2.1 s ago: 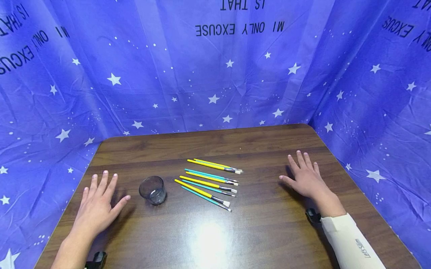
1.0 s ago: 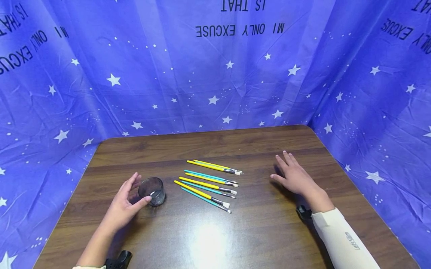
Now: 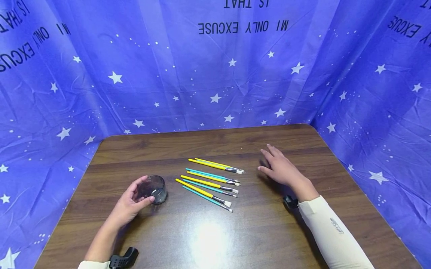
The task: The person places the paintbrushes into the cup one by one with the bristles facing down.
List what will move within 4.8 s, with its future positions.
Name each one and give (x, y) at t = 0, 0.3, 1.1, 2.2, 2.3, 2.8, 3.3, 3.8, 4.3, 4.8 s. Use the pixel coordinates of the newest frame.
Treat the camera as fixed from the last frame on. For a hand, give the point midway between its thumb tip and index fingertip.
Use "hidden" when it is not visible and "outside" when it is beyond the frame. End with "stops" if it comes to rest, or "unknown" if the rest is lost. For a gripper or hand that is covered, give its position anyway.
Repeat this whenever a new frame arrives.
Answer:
right hand: (261, 159) (254, 157) (224, 156) (200, 157) (199, 158) (197, 158) (197, 159) (197, 159) (198, 155) (195, 145)

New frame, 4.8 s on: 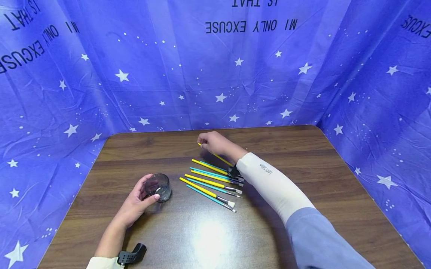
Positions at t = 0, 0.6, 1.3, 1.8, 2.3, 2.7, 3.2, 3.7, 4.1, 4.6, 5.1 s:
thin yellow paintbrush: (220, 158) (215, 154) (202, 153) (191, 153) (179, 151) (166, 156) (159, 167) (157, 171) stops
right hand: (200, 145) (194, 135) (188, 131) (182, 129) (176, 124) (166, 129) (157, 142) (154, 147) (156, 150) (173, 151) (192, 152)

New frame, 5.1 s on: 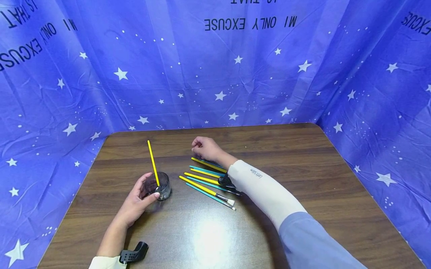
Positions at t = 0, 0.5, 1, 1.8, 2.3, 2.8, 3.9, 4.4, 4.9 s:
thin teal paintbrush: (222, 168) (222, 168) (222, 168) (222, 168) (223, 168) (222, 165) (199, 161) (188, 163) (176, 158)
right hand: (192, 150) (201, 154) (203, 159) (204, 161) (204, 160) (204, 155) (186, 139) (178, 138) (173, 132)

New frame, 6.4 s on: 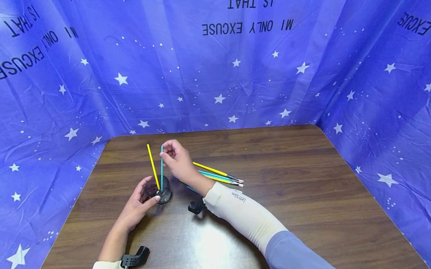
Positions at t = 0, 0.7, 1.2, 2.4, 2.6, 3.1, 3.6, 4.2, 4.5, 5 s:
thick yellow paintbrush: (218, 172) (218, 172) (218, 172) (217, 169) (218, 167) (218, 167) (217, 168) (211, 161) (207, 162) (196, 159)
right hand: (160, 150) (161, 158) (176, 155) (193, 162) (192, 164) (192, 168) (192, 166) (186, 151) (183, 145) (182, 136)

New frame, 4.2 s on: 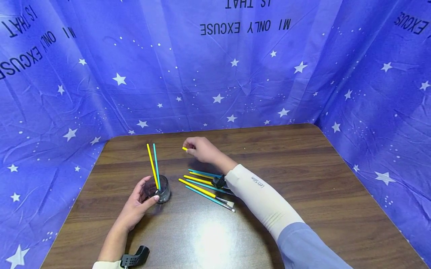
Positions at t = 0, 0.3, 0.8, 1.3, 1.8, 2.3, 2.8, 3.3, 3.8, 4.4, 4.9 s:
thick yellow paintbrush: (209, 161) (205, 161) (195, 158) (186, 153) (176, 152) (168, 162) (165, 170) stops
right hand: (185, 151) (181, 145) (181, 136) (183, 127) (180, 124) (172, 134) (166, 145) (170, 150) (179, 158) (189, 167) (192, 171)

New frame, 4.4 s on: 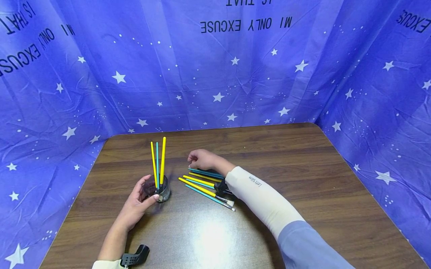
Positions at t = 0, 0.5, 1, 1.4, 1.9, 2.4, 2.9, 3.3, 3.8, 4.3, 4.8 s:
medium teal paintbrush: (215, 174) (215, 174) (215, 174) (215, 174) (215, 174) (215, 173) (214, 170) (209, 165) (197, 164) (182, 155) (173, 154)
right hand: (189, 166) (192, 170) (193, 171) (193, 171) (192, 170) (194, 169) (193, 161) (189, 149) (187, 139) (184, 128) (182, 128)

